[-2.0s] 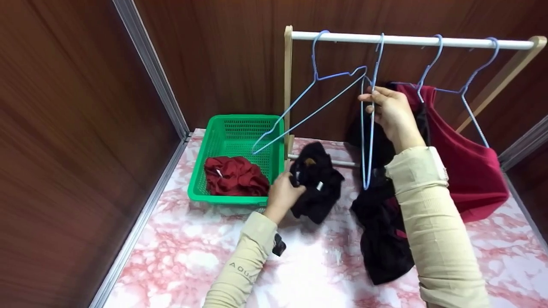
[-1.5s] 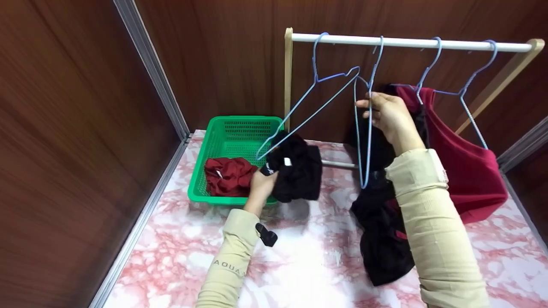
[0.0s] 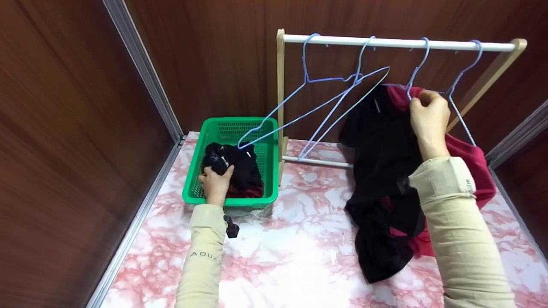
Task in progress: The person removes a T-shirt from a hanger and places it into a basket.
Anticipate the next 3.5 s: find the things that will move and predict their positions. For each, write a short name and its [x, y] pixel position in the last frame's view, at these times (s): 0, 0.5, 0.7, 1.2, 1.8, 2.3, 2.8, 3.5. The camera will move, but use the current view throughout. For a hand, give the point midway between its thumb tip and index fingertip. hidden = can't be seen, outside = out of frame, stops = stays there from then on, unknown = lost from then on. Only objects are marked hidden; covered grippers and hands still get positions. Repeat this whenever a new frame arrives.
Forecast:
blue wire hanger: hidden [409, 98] [409, 98] [408, 99] [407, 99] [408, 99] [411, 99] [421, 99]

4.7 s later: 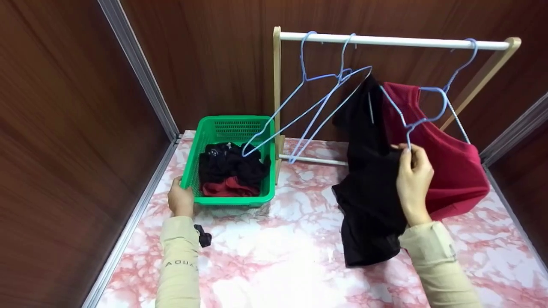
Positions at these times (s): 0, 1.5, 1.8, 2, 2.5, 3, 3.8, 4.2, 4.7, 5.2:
blue wire hanger: hidden [378, 171] [370, 174] [367, 176] [366, 174] [364, 173] [382, 173] [380, 164] [379, 155] [374, 145]

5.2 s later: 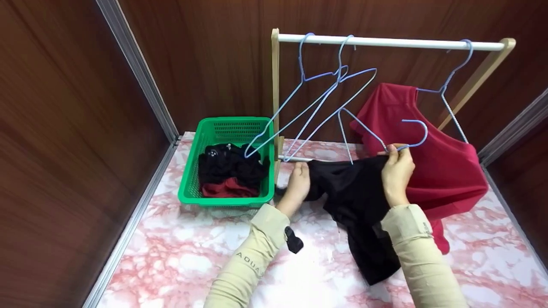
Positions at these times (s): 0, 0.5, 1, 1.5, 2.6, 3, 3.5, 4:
plain black T-shirt: [358, 200] [357, 205] [352, 207] [348, 209] [338, 218] [337, 222] [336, 223] [337, 229]
blue wire hanger: [372, 145] [373, 141] [370, 139] [370, 142] [376, 127] [385, 120] [388, 120] [396, 115]
left hand: [311, 160] [344, 181] [346, 189] [334, 191] [304, 180] [315, 200] [314, 208] [313, 220]
right hand: [394, 144] [390, 142] [388, 139] [385, 143] [390, 108] [396, 91] [400, 87] [407, 81]

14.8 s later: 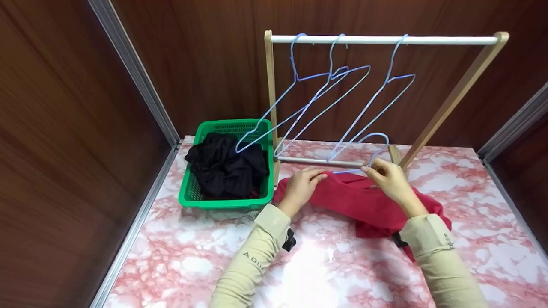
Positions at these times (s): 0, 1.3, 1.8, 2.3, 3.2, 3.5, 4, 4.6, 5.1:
crimson T-shirt: [368, 203] [367, 198] [365, 194] [369, 195] [362, 203] [356, 202] [350, 203] [350, 210] [356, 216]
blue wire hanger: [365, 171] [388, 170] [383, 157] [377, 148] [376, 146] [365, 144] [371, 145] [404, 137] [413, 139]
left hand: [331, 170] [290, 161] [301, 168] [328, 172] [342, 189] [329, 186] [318, 179] [312, 181] [318, 188]
right hand: [372, 170] [402, 167] [405, 158] [395, 155] [393, 155] [381, 153] [388, 147] [414, 131] [429, 119]

